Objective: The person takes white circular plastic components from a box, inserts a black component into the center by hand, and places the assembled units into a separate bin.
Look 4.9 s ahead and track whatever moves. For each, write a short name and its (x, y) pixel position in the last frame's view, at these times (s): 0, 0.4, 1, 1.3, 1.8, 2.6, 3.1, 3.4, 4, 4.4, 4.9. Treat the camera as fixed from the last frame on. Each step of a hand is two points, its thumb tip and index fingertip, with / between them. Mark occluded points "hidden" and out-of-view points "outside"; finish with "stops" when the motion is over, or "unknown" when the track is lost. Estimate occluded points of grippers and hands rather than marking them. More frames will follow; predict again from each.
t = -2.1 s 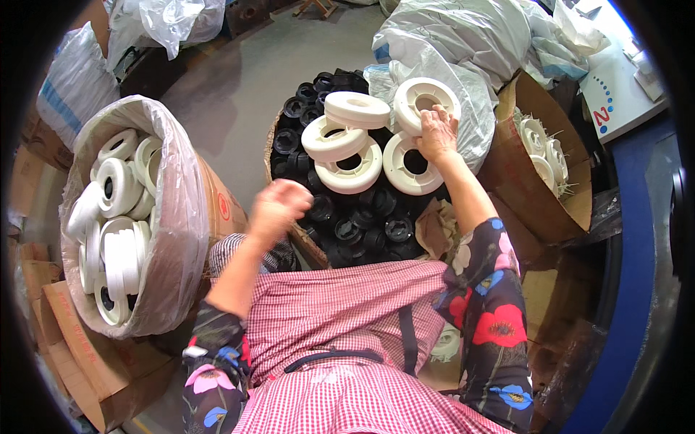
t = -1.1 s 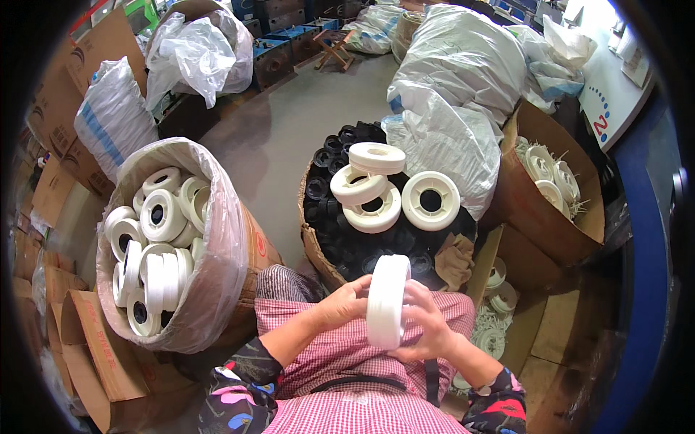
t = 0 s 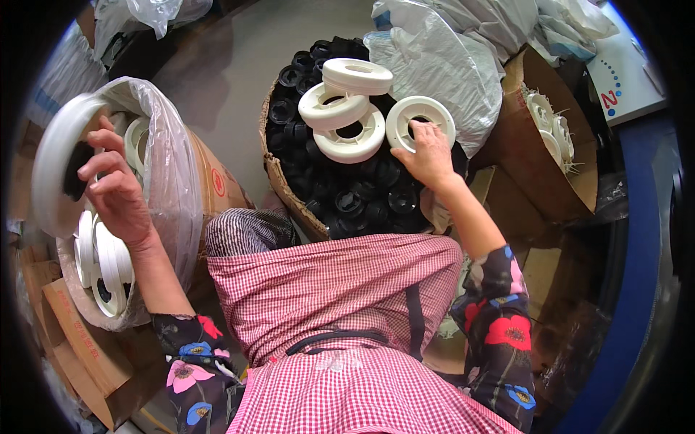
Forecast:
white plastic wheel: (67, 163) (102, 179) (102, 179) (102, 179) (102, 179) (102, 179) hidden hidden hidden hidden hidden
white plastic wheel: (420, 126) (422, 136) (377, 235) (381, 233) (376, 242) (151, 187) (108, 179) stops
white plastic wheel: (357, 76) (357, 76) (357, 76) (357, 76) (357, 76) (357, 76) (362, 80) (395, 111) (349, 226) (340, 261) (344, 236)
black plastic hub: (78, 170) (96, 186) (96, 186) (96, 186) (96, 186) hidden hidden hidden hidden hidden hidden
black plastic hub: hidden hidden (359, 224) (368, 233) (358, 230) (135, 178) (106, 178) stops
black plastic hub: hidden hidden hidden hidden hidden hidden (282, 109) (287, 105) (334, 217) (330, 224) (326, 232)
left hand: (88, 176)/(105, 126) (346, 224)/(327, 221) (360, 247)/(355, 236) (370, 258)/(363, 230) (367, 252)/(367, 213) (136, 192)/(145, 169) (280, 117)/(280, 110) (295, 116)/(282, 110) (343, 241)/(335, 202) (322, 235)/(356, 243) (337, 242)/(336, 212)
right hand: (396, 152)/(411, 129) (397, 172)/(416, 142) (400, 244)/(383, 224) (398, 271)/(388, 228) (377, 304)/(387, 232) (347, 128)/(352, 120) (358, 110)/(367, 85) (382, 150)/(397, 126) (361, 282)/(354, 232) (377, 298)/(355, 284) (354, 232)/(343, 240)

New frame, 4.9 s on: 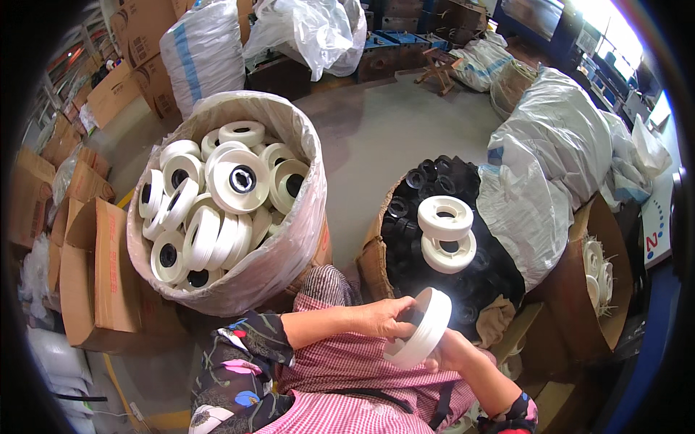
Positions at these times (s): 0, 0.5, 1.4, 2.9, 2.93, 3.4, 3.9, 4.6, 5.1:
white plastic wheel: (420, 328) (348, 230) (392, 235) (431, 324) (431, 327) (384, 389) (410, 333) (384, 342) (214, 156)
black plastic hub: (410, 319) (353, 235) (360, 232) (406, 316) (404, 317) hidden hidden hidden (202, 148)
left hand: (419, 329)/(421, 308) (337, 229)/(346, 208) (388, 257)/(387, 208) (434, 334)/(431, 305) (436, 333)/(432, 307) (427, 390)/(440, 402) (409, 341)/(408, 310) (399, 321)/(411, 321) (221, 150)/(206, 133)
right hand: (427, 328)/(413, 331) (413, 267)/(419, 264) (429, 291)/(450, 232) (444, 329)/(450, 311) (444, 335)/(456, 314) (411, 420)/(391, 424) (419, 348)/(426, 321) (400, 371)/(398, 358) (431, 274)/(445, 249)

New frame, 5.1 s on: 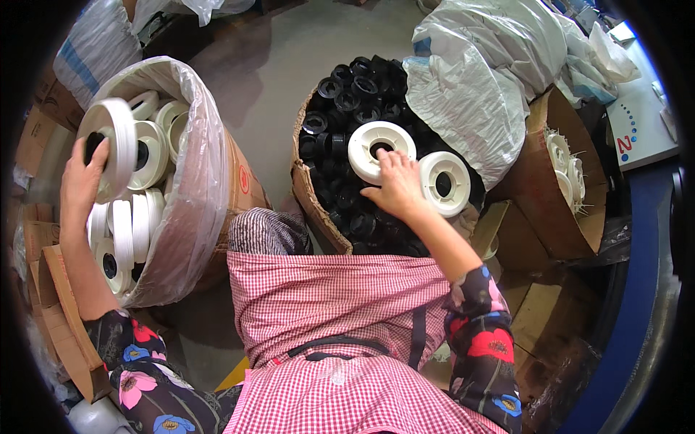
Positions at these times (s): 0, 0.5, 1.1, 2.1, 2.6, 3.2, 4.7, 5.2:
white plastic wheel: (109, 150) (137, 152) (137, 152) (137, 152) hidden hidden hidden hidden
white plastic wheel: (444, 183) (444, 183) (444, 183) (444, 183) (445, 182) (410, 265) (412, 283) (279, 224)
white plastic wheel: (381, 152) (416, 175) (393, 252) (220, 151) (135, 159) stops
black plastic hub: (94, 149) (136, 153) (136, 153) (136, 153) hidden hidden hidden hidden
black plastic hub: hidden hidden (378, 247) (234, 141) (131, 158) stops
black plastic hub: hidden hidden hidden hidden hidden (385, 244) (394, 273) hidden
left hand: (102, 144)/(87, 135) (351, 211)/(349, 204) (380, 267)/(375, 236) (192, 181)/(190, 147) (357, 225)/(357, 203) (389, 230)/(393, 219) (407, 284)/(403, 265) (300, 249)/(303, 214)
right hand: (369, 189)/(378, 158) (407, 213)/(417, 184) (408, 292)/(401, 246) (403, 233)/(420, 213) (416, 215)/(441, 193) (440, 279)/(405, 243) (419, 294)/(422, 267) (411, 268)/(400, 280)

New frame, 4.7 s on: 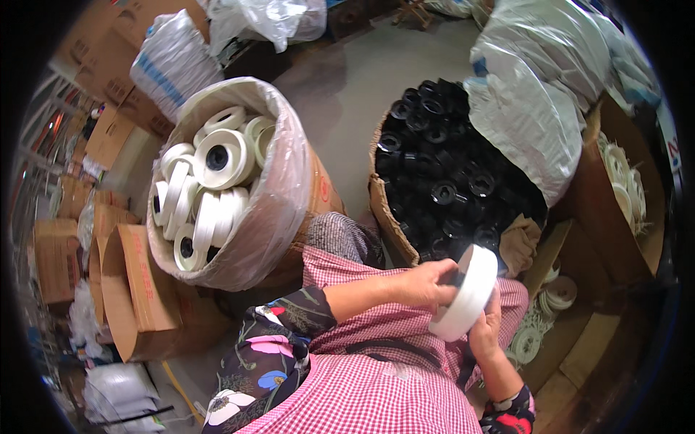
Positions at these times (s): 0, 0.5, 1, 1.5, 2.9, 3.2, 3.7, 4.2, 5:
white plastic wheel: (465, 292) (344, 220) hidden hidden hidden hidden hidden hidden hidden
white plastic wheel: hidden hidden (493, 363) (497, 366) (515, 192) (505, 212) stops
white plastic wheel: (524, 341) (524, 341) (524, 341) (524, 341) (523, 333) (555, 333) (551, 328) (551, 333) (505, 151)
white plastic wheel: hidden hidden (491, 345) (491, 345) (491, 345) (491, 345) hidden hidden (534, 338)
left hand: (460, 293)/(461, 276) (362, 245)/(370, 216) (260, 172)/(261, 151) (605, 297)/(606, 271) (501, 210)/(509, 173) (528, 326)/(545, 313) (500, 361)/(533, 344) (495, 359)/(525, 351) (522, 334)/(541, 323)
right hand: (470, 305)/(478, 279) (467, 278)/(456, 290) (505, 360)/(504, 365) (512, 355)/(509, 358) (517, 344)/(512, 347) (542, 328)/(543, 340) (551, 331)/(542, 325) (544, 332)/(533, 326) (546, 348)/(542, 341)

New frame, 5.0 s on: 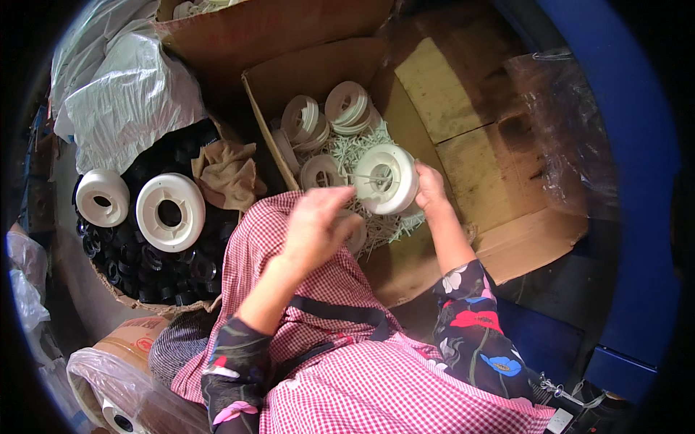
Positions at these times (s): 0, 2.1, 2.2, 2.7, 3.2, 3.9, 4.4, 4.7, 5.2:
white plastic wheel: (386, 179) (110, 123) (103, 98) (153, 181) stops
white plastic wheel: (342, 228) (342, 228) (342, 228) (346, 229) (372, 194) (364, 208) (349, 174) (342, 171) (105, 147)
white plastic sprue stick: (366, 177) (325, 137) (386, 147) hidden hidden hidden hidden hidden hidden
white plastic sprue stick: hidden hidden hidden hidden hidden (364, 183) (317, 162) (308, 159) hidden
left hand: (353, 219)/(352, 188) (103, 119)/(87, 105) (99, 120)/(79, 101) (222, 174)/(202, 147) (365, 247)/(376, 214) (366, 245)/(386, 210) (369, 208)/(355, 170) (356, 181)/(341, 157) (125, 163)/(105, 142)
right hand: (414, 159)/(403, 159) (348, 172)/(347, 174) (368, 166)/(379, 166) (352, 227)/(364, 223) (368, 156)/(374, 162) (357, 149)/(351, 175) (379, 145)/(354, 156) (349, 166)/(346, 149) (343, 197)/(346, 189)

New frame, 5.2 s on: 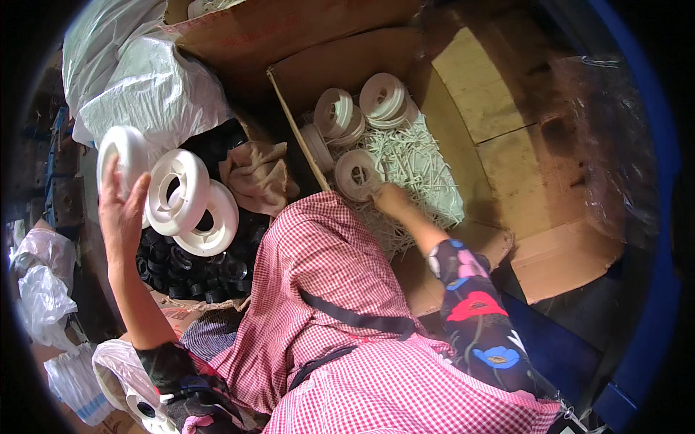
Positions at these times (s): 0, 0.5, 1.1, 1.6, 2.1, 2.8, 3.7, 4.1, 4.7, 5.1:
white plastic wheel: (122, 163) (113, 199) stops
white plastic wheel: (358, 175) (401, 162) (385, 192) (237, 137) (134, 170) stops
white plastic wheel: (333, 113) (333, 113) (333, 113) (333, 113) (353, 106) (379, 195) (178, 212) (241, 221) (230, 248) (210, 274)
white plastic wheel: (345, 130) (345, 130) (345, 130) (345, 130) (345, 130) (345, 130) (345, 130) (340, 124) (372, 134) (348, 170)
white plastic sprue stick: hidden (399, 160) (385, 175) hidden hidden hidden hidden hidden hidden hidden
white plastic sprue stick: hidden hidden hidden hidden hidden (366, 174) (383, 261) hidden hidden hidden
left hand: (145, 176)/(122, 156) (378, 215)/(374, 185) (391, 225)/(394, 179) (278, 187)/(242, 128) (187, 167)/(168, 143) (387, 238)/(403, 192) (197, 274)/(186, 200) (262, 274)/(257, 234) (262, 271)/(249, 246) (381, 218)/(331, 153)
right hand: (376, 193)/(380, 184) (424, 144)/(417, 146) (415, 164)/(406, 165) (377, 144)/(380, 138) (360, 113)/(363, 111) (388, 151)/(377, 158) (399, 226)/(404, 235) (342, 154)/(356, 136) (390, 141)/(390, 139) (346, 199)/(337, 206)

